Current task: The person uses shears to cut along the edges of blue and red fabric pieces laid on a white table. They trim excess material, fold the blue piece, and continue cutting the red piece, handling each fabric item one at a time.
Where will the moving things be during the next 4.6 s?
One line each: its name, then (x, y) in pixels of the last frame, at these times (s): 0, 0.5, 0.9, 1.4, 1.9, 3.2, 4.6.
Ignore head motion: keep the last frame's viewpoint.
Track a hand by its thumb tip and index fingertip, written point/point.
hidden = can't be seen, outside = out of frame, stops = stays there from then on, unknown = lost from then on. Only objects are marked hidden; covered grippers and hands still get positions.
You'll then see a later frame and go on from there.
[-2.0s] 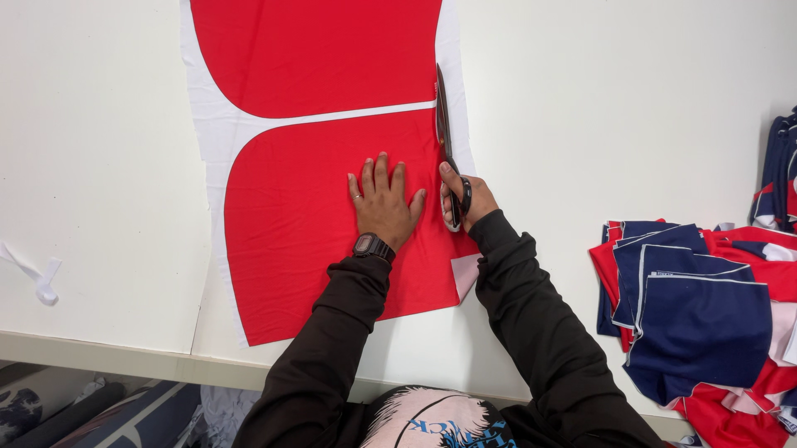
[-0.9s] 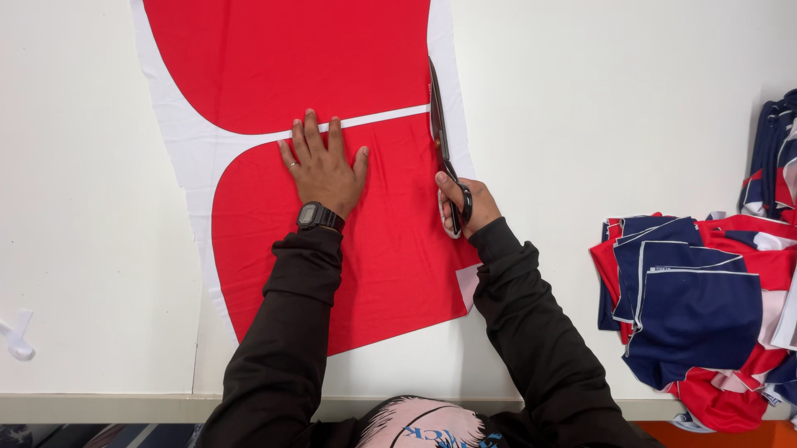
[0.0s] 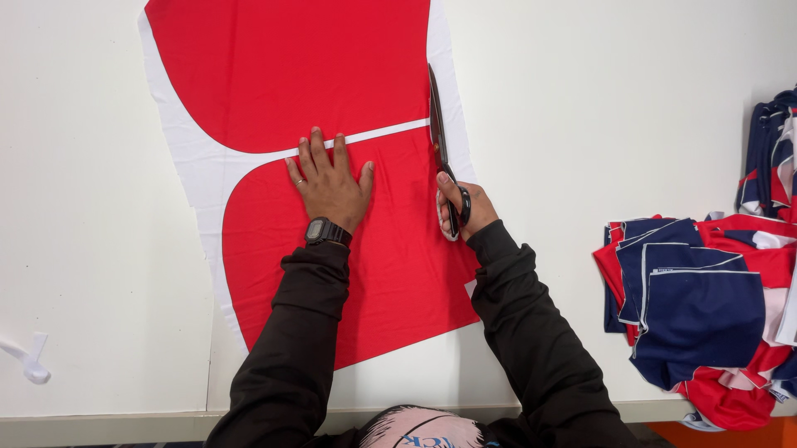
black-handled fabric shears: (442, 154) (446, 154) (447, 152) (447, 149) (441, 140) (432, 126) (430, 107)
right hand: (439, 173)/(443, 203) (443, 173)/(447, 202) (446, 169)/(449, 200) (443, 166)/(447, 196) (439, 159)/(441, 191) (430, 140)/(428, 176) (424, 119)/(424, 154)

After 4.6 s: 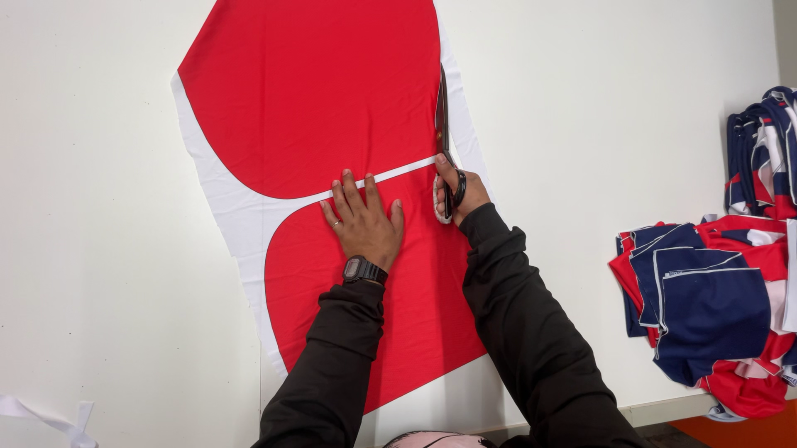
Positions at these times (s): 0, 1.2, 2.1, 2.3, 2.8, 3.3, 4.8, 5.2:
black-handled fabric shears: (445, 142) (443, 126) (447, 121) (450, 118) (454, 110) (455, 107) (495, 173) (545, 299)
red fabric with white border: (349, 193) (348, 194) (349, 194) (350, 193) (350, 194) (351, 193) (352, 191) (355, 216)
left hand: (396, 203)/(365, 176) (395, 204)/(364, 178) (396, 204)/(365, 177) (395, 204)/(365, 178) (397, 205)/(366, 177) (397, 204)/(366, 176) (398, 202)/(366, 177) (417, 312)/(388, 273)
right hand: (441, 153)/(440, 185) (445, 132)/(441, 168) (442, 128)/(446, 162) (449, 124)/(450, 160) (452, 116)/(454, 152) (450, 116)/(456, 149) (481, 224)/(495, 229) (526, 337)/(554, 336)

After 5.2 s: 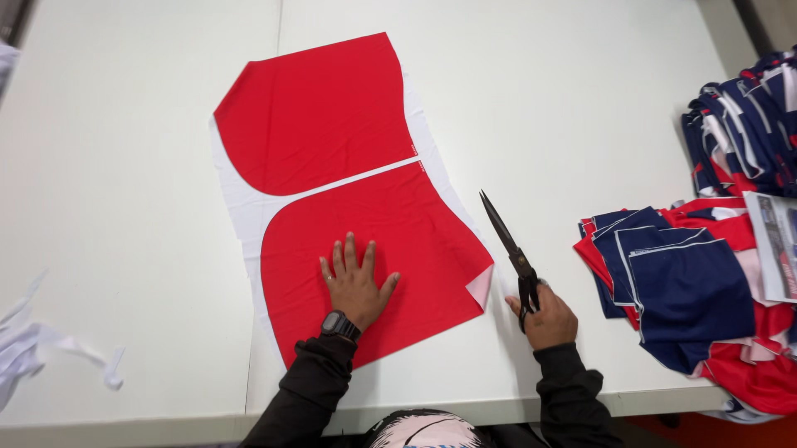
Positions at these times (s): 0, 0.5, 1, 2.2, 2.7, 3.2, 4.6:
black-handled fabric shears: (518, 259) (522, 262) (484, 91) (545, 273) (500, 241) (470, 219) (455, 193)
red fabric with white border: (341, 190) (341, 190) (341, 190) (379, 232) (365, 257) (352, 242) (345, 218)
left hand: (395, 273)/(368, 240) (392, 310)/(360, 286) (412, 200)/(404, 179) (509, 332)/(493, 287) (357, 269)/(327, 240) (395, 174)/(367, 144) (419, 161)/(392, 133)
right hand: (504, 298)/(533, 296) (515, 296)/(523, 302) (490, 132)/(490, 150) (536, 325)/(545, 317) (508, 275)/(508, 289) (473, 240)/(479, 260) (453, 218)/(462, 240)

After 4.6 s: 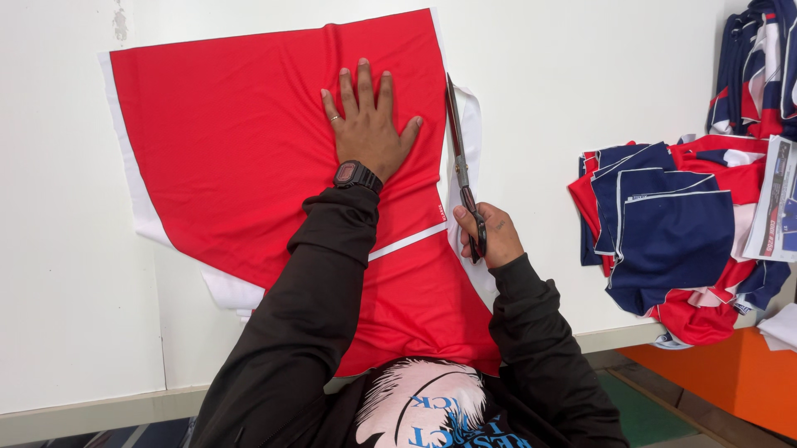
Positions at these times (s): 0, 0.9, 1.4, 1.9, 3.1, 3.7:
black-handled fabric shears: (462, 171) (457, 172) (461, 165) (462, 163) (461, 154) (462, 149)
right hand: (457, 207)/(463, 228) (454, 205)/(459, 228) (461, 195)/(464, 220) (465, 195)/(470, 220) (467, 181)/(466, 209) (469, 175)/(466, 204)

